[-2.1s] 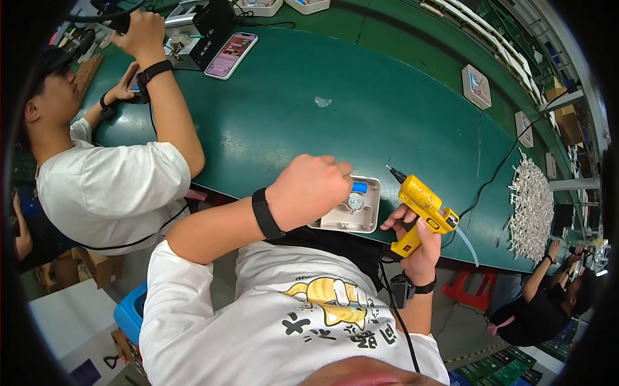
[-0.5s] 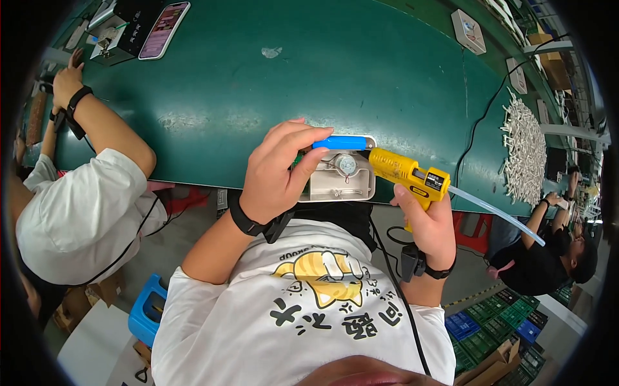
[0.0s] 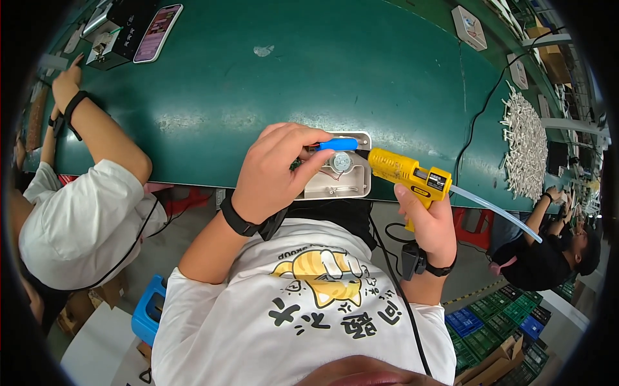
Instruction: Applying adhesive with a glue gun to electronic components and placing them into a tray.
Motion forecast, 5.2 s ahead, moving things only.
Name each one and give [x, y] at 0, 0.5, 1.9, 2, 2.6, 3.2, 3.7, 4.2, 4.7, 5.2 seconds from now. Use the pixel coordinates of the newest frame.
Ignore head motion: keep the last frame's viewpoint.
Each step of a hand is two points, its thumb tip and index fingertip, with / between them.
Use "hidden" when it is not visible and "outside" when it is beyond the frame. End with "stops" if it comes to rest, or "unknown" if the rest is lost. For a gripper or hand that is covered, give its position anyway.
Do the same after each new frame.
yellow hot glue gun: [406, 174] [404, 158] [409, 177] [410, 177] [412, 176] [374, 167] [382, 164] [455, 165] stops
white plastic electronics housing: [332, 167] [326, 159] [328, 165] [328, 166] [326, 161] [326, 167] [323, 168] [346, 160] [470, 2] [470, 2]
blue cylindrical battery: [337, 145] [329, 136] [331, 143] [331, 142] [323, 138] [325, 144] [318, 147] [346, 138] outside outside
left hand: [326, 156]/[327, 140] [318, 141]/[314, 135] [315, 142]/[326, 132] [315, 142]/[326, 132] [297, 151]/[320, 126] [298, 158]/[325, 132] [297, 158]/[324, 132] [286, 134]/[305, 122] outside outside
right hand: [398, 189]/[395, 179] [394, 171]/[391, 164] [401, 194]/[393, 187] [401, 194]/[393, 188] [402, 195]/[392, 173] [364, 185]/[362, 184] [372, 181]/[367, 170] [443, 176]/[431, 171] [448, 175]/[438, 168] [445, 172]/[434, 167]

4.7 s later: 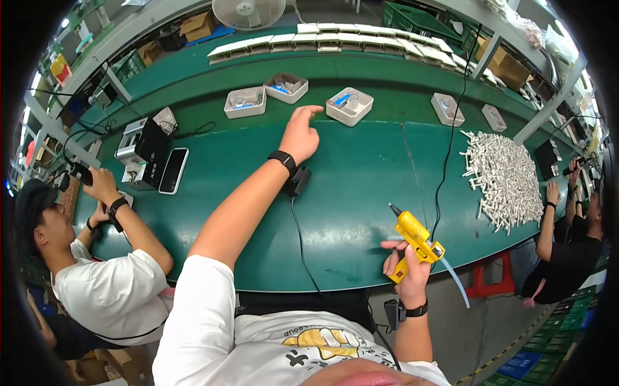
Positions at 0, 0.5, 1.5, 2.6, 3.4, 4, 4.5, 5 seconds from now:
yellow hot glue gun: [416, 239] [413, 238] [413, 237] [420, 230] [418, 231] [351, 253] [320, 242] [357, 245]
white plastic electronics housing: [286, 87] [286, 87] [298, 88] [248, 203] [295, 254] stops
white plastic electronics housing: [246, 101] [257, 98] [207, 160] stops
blue cylindrical battery: [280, 89] [280, 89] [289, 94] [249, 189] [297, 239] [271, 222] [268, 225] [296, 239]
left hand: [308, 123]/[315, 108] [267, 113]/[248, 87] [284, 86]/[269, 83] [240, 224]/[249, 180] [286, 241]/[280, 242] [278, 237]/[273, 230] [274, 238]/[266, 228] [290, 246]/[288, 232]
right hand: [411, 246]/[400, 245] [407, 246]/[396, 245] [408, 245]/[396, 244] [417, 236]/[407, 235] [413, 239]/[402, 237] [347, 265]/[340, 257] [314, 256]/[316, 255] [351, 259]/[349, 253]

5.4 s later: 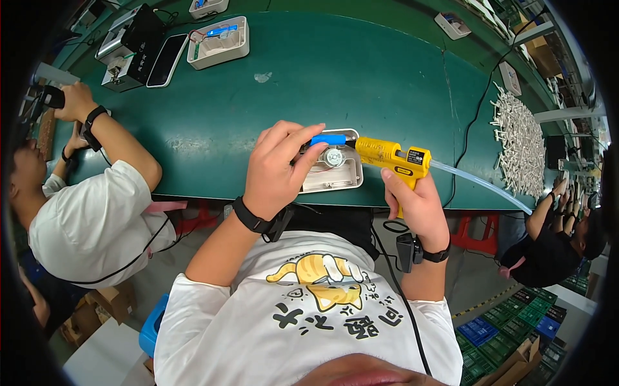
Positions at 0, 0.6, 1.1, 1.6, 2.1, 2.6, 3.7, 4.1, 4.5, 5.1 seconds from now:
yellow hot glue gun: [392, 158] [396, 154] [391, 146] [395, 161] [396, 168] [360, 163] [437, 155] [439, 155] [442, 152] [444, 155]
white plastic electronics housing: [327, 161] [320, 152] [319, 156] [318, 155] [315, 153] [308, 150] [355, 5] outside stops
white plastic electronics housing: [218, 42] [218, 42] [218, 42] [218, 42] [218, 42] [218, 42] [218, 42] [220, 43] [311, 149] [328, 167]
blue cylindrical battery: [329, 140] [327, 138] [327, 140] [323, 141] [324, 142] [320, 140] [338, 13] outside stops
blue cylindrical battery: [221, 31] [221, 31] [221, 31] [221, 31] [221, 31] [221, 31] [221, 31] [221, 34] [312, 132] [333, 150]
left hand: [322, 150]/[320, 133] [310, 145]/[307, 135] [313, 137]/[315, 129] [321, 142]/[316, 132] [308, 148]/[313, 134] [293, 155]/[314, 132] [303, 51]/[300, 28] [217, 69]/[210, 57] [294, 180]/[292, 169] [311, 158]/[304, 151]
right hand: [384, 173]/[381, 174] [388, 164]/[377, 155] [385, 157]/[379, 161] [388, 171]/[381, 172] [384, 180]/[379, 179] [354, 181]/[351, 179] [430, 162]/[419, 160] [431, 162]/[419, 160] [436, 160]/[424, 157] [437, 162]/[426, 158]

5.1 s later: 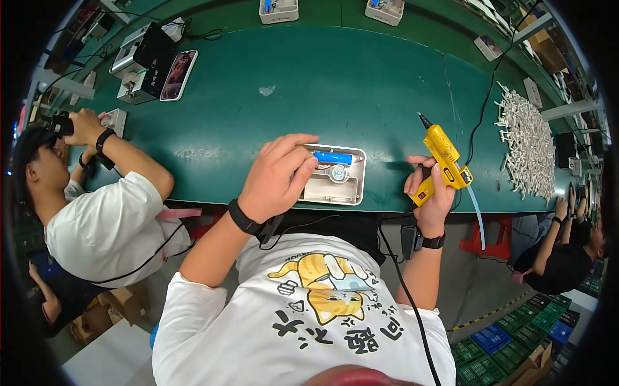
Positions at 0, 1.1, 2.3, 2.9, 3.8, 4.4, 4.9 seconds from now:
yellow hot glue gun: [445, 159] [374, 164] [374, 164] [391, 166] stops
blue cylindrical battery: [333, 158] [306, 132] [305, 129] [313, 148] [321, 151] [321, 152] [324, 156]
left hand: [314, 166]/[307, 160] [299, 152]/[288, 153] [295, 154]/[286, 154] [310, 162]/[294, 164] [311, 158]/[300, 161] [308, 157]/[297, 158] [310, 157]/[311, 151]
right hand: [438, 166]/[428, 162] [368, 177]/[362, 176] [368, 178]/[362, 180] [385, 181]/[384, 188] [395, 170]/[383, 176] [392, 169]/[381, 174] [388, 176]/[384, 179]

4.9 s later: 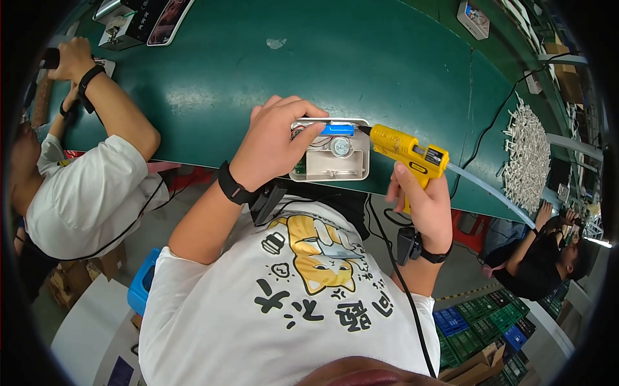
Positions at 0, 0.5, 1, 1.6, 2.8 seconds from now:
yellow hot glue gun: [407, 151] [404, 159] [365, 150] [376, 146] [446, 155]
white plastic electronics housing: [330, 150] [330, 149] [331, 147] hidden outside
blue cylindrical battery: [336, 130] [336, 129] [334, 126] hidden outside
left hand: [318, 126]/[319, 119] [316, 127]/[320, 118] [300, 136]/[324, 111] unknown
right hand: [399, 164]/[392, 164] [395, 175]/[390, 178] [358, 167]/[356, 169] [364, 161]/[359, 163] [437, 162]/[428, 157]

